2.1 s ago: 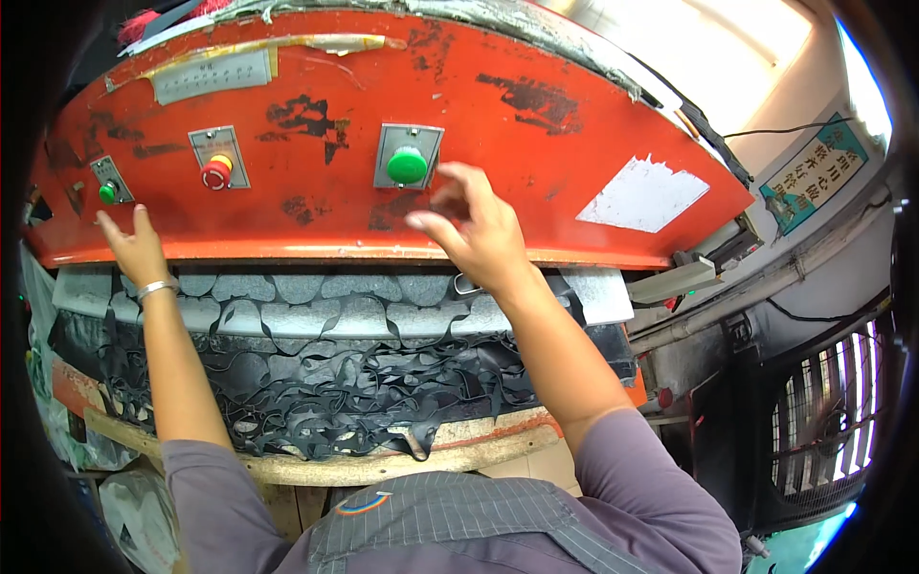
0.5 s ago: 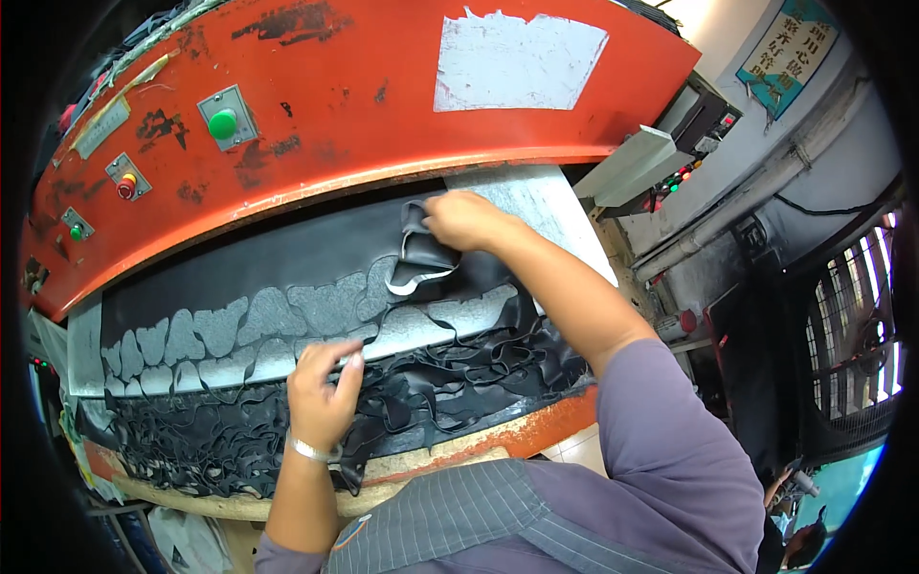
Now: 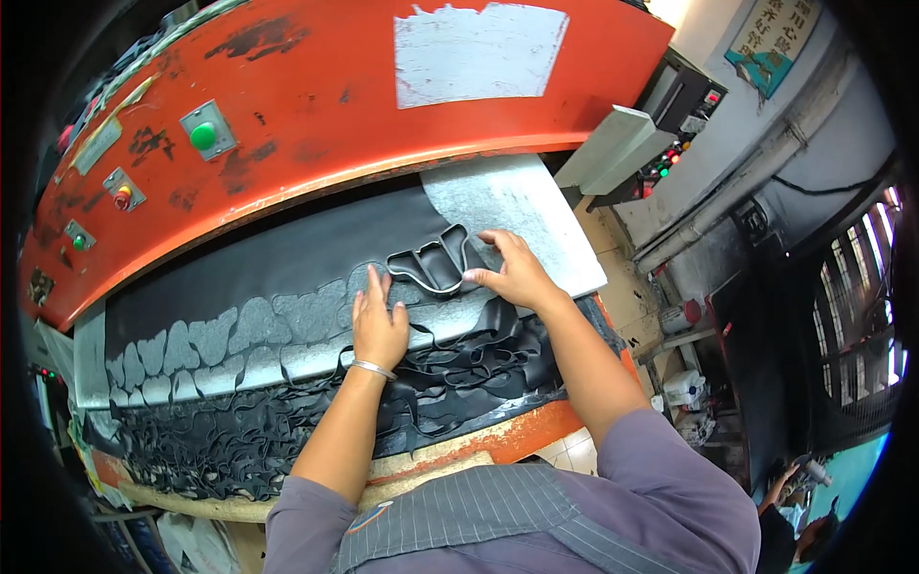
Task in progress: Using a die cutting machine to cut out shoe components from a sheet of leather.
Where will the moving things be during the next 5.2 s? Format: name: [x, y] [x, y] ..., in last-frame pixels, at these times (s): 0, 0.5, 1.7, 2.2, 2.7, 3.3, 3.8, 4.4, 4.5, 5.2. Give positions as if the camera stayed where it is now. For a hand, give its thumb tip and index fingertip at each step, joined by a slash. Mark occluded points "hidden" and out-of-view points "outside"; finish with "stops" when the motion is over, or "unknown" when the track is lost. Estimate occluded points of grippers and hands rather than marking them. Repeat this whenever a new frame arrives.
metal cutting die: [435, 264] [416, 274] [443, 277] [451, 272] [457, 268] [426, 260] [436, 263] [424, 255] [424, 262] [424, 262]
stack of cut black leather pieces: hidden hidden [273, 552] outside hidden hidden hidden hidden hidden hidden
left hand: [397, 306]/[366, 265] [394, 310]/[357, 277] [240, 566]/[250, 564] outside outside [390, 305]/[353, 265] [401, 315]/[373, 261] [384, 309]/[346, 257] [385, 310]/[347, 257] [145, 342]/[129, 333]
right hand: [467, 271]/[482, 239] [429, 318]/[420, 256] [458, 314]/[436, 273] [536, 232]/[524, 181] [470, 305]/[472, 232] [453, 300]/[476, 216] [463, 302]/[490, 218] [455, 293]/[479, 204] [459, 295]/[481, 206] [378, 328]/[380, 260]

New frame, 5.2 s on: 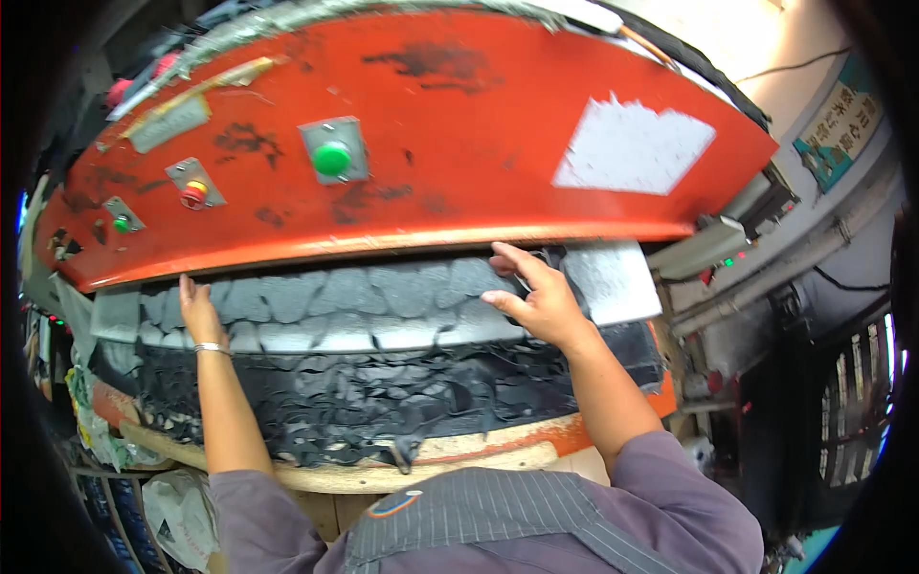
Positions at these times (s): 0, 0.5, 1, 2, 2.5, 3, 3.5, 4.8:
metal cutting die: [514, 268] hidden hidden [461, 410] [541, 422] [541, 422] [541, 422] [411, 433]
black leather sheet: [352, 301] [352, 301] [376, 381] [374, 251] [295, 279] [304, 263] [315, 269] [281, 288]
sliding press table with white cutting board: [381, 359] [381, 359] [379, 345] [353, 364] stops
left hand: [205, 282]/[187, 271] [128, 310]/[118, 293] [394, 449]/[388, 450] [391, 462]/[381, 470] [185, 311]/[180, 313] [157, 282]/[146, 297] [150, 303]/[142, 315] [156, 324]/[158, 314]
right hand: [488, 299]/[500, 243] [322, 292]/[346, 261] [472, 459]/[472, 439] [495, 429]/[466, 393] [543, 243]/[573, 234] [540, 253]/[563, 255] [558, 272]/[579, 276] [359, 422]/[357, 413]

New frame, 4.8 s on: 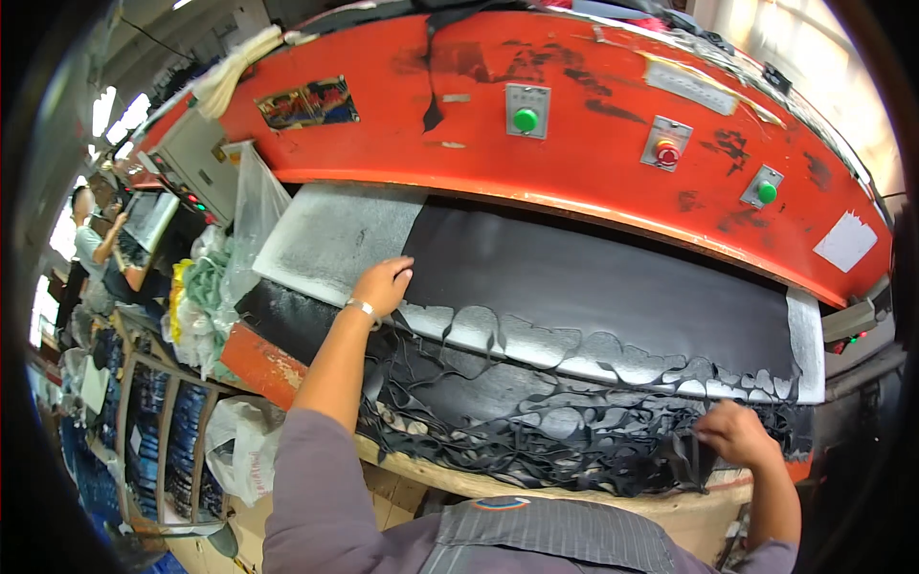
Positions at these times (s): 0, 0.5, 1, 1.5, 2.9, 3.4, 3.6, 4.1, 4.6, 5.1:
metal cutting die: [689, 455] [456, 273] [461, 269] [448, 263] [378, 317] [436, 275] [446, 254] [491, 269] [490, 266] [491, 296]
sliding press table with white cutting board: [524, 362] [524, 362] [524, 362] [524, 362] [501, 359] [511, 362] stops
left hand: [408, 278]/[407, 266] [409, 267]/[401, 231] [411, 266]/[407, 229] [403, 262]/[404, 226] [403, 424]/[394, 425] [386, 357]/[381, 350] [419, 306]/[417, 278] [462, 298]/[456, 252] [457, 296]/[453, 257] [538, 219]/[521, 225]
right hand: [701, 441]/[701, 434] [454, 255]/[459, 256] [458, 300]/[477, 258] [454, 295]/[471, 256] [407, 306]/[385, 290] [419, 261]/[421, 261] [480, 245]/[487, 242] [525, 307]/[537, 273] [521, 311]/[532, 273] [805, 240]/[826, 258]

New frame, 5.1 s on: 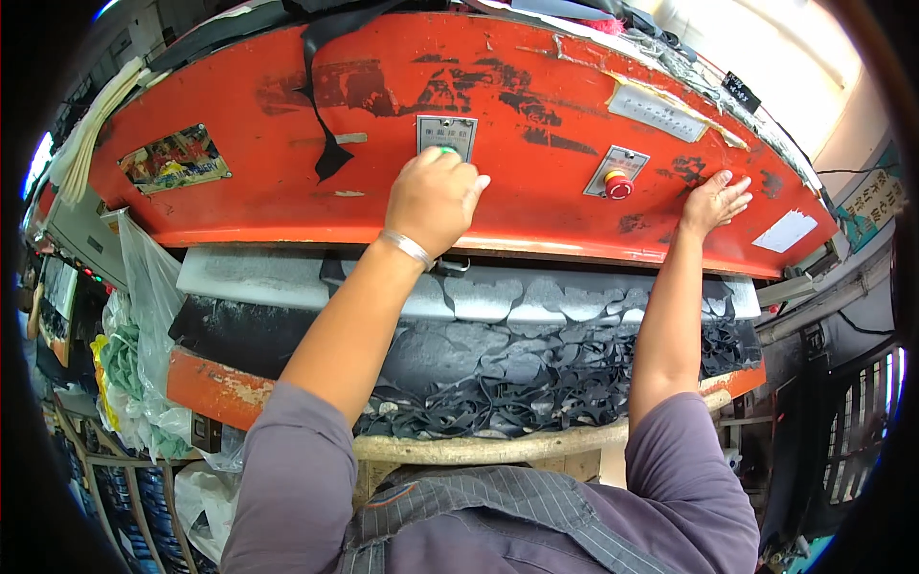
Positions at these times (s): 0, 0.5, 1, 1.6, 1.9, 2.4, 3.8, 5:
metal cutting die: [448, 264] [430, 244] [413, 226] [478, 242] [487, 239] [485, 241] [495, 264] [542, 253]
black leather sheet: [531, 294] [542, 319] [543, 274] [516, 261] [516, 261] [516, 261] [552, 280] [537, 252]
sliding press table with white cutting board: [474, 337] [475, 347] [456, 342] [459, 338] [459, 338] [459, 338] [473, 333] [515, 316]
left hand: [484, 181]/[467, 189] [427, 440]/[409, 441] [416, 435]/[401, 439] [431, 260]/[426, 226] [448, 264]/[435, 225] [440, 265]/[429, 225] [503, 441]/[493, 440] [499, 273]/[491, 240]
right hand: [726, 175]/[747, 189] [468, 473]/[468, 443] [424, 279]/[420, 275] [509, 239]/[519, 223] [499, 280]/[514, 238] [503, 276]/[518, 232] [512, 327]/[505, 320] [565, 284]/[572, 254]

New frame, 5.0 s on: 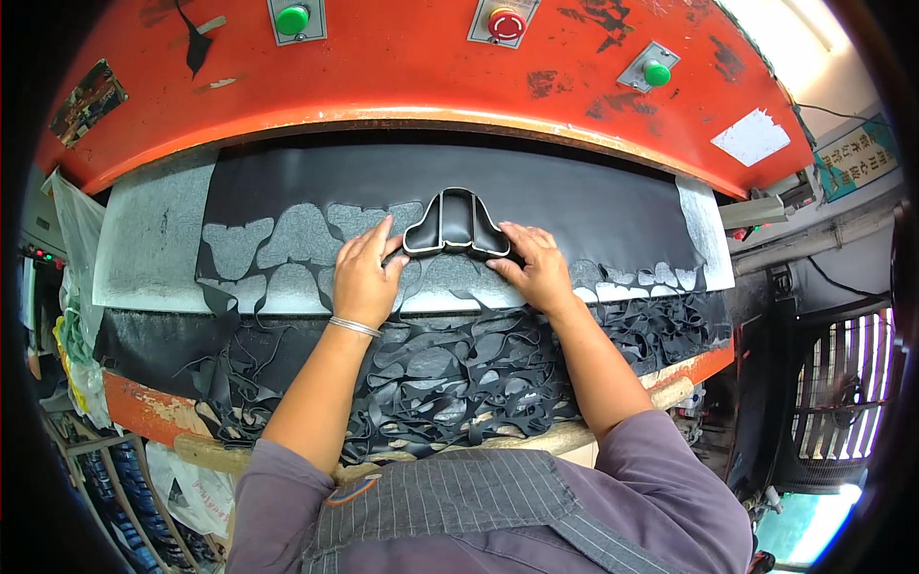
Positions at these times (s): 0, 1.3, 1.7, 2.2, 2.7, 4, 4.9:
metal cutting die: [457, 227] hidden [461, 238] [503, 196] [523, 222] hidden [530, 240]
black leather sheet: [452, 222] [469, 297] [472, 245] [474, 213] stops
sliding press table with white cutting board: [424, 313] [431, 350] [424, 324] [430, 310] [430, 310] [436, 318] [447, 300]
left hand: [401, 257]/[387, 215] [443, 458]/[435, 451] [436, 462]/[426, 455] [441, 286]/[440, 250] [471, 257]/[458, 198] [456, 454]/[446, 450] [467, 423]/[464, 415]
right hand: [491, 264]/[502, 224] [458, 465]/[456, 447] [447, 325]/[437, 313] [529, 189]/[537, 190] [534, 264]/[552, 225] [516, 434]/[518, 414] [514, 223]/[507, 219]

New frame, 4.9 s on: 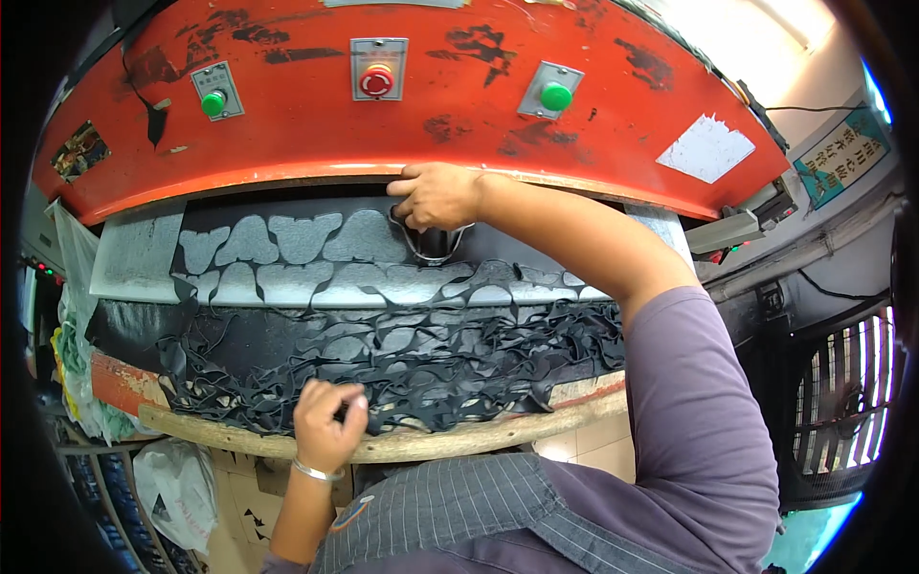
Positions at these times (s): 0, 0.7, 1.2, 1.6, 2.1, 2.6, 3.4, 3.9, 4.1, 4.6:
metal cutting die: [432, 238] [499, 208] [505, 236] [499, 231] [505, 250] [503, 243] [499, 233] [526, 210] [542, 234] [551, 236]
left hand: [363, 400]/[360, 392] [455, 263]/[434, 218] [454, 264]/[436, 221] [453, 263]/[441, 225] [333, 203]/[321, 187] [404, 387]/[391, 383] [533, 376]/[526, 347] [504, 294]/[494, 262] [510, 257]/[491, 222] [515, 263]/[499, 219]
right hand: [422, 226]/[419, 224] [518, 195]/[526, 197] [525, 274]/[531, 233] [526, 270]/[531, 235] [542, 239]/[569, 193] [510, 416]/[516, 382] [494, 257]/[483, 248] [552, 203]/[551, 203] [566, 232]/[566, 238] [562, 270]/[573, 235]

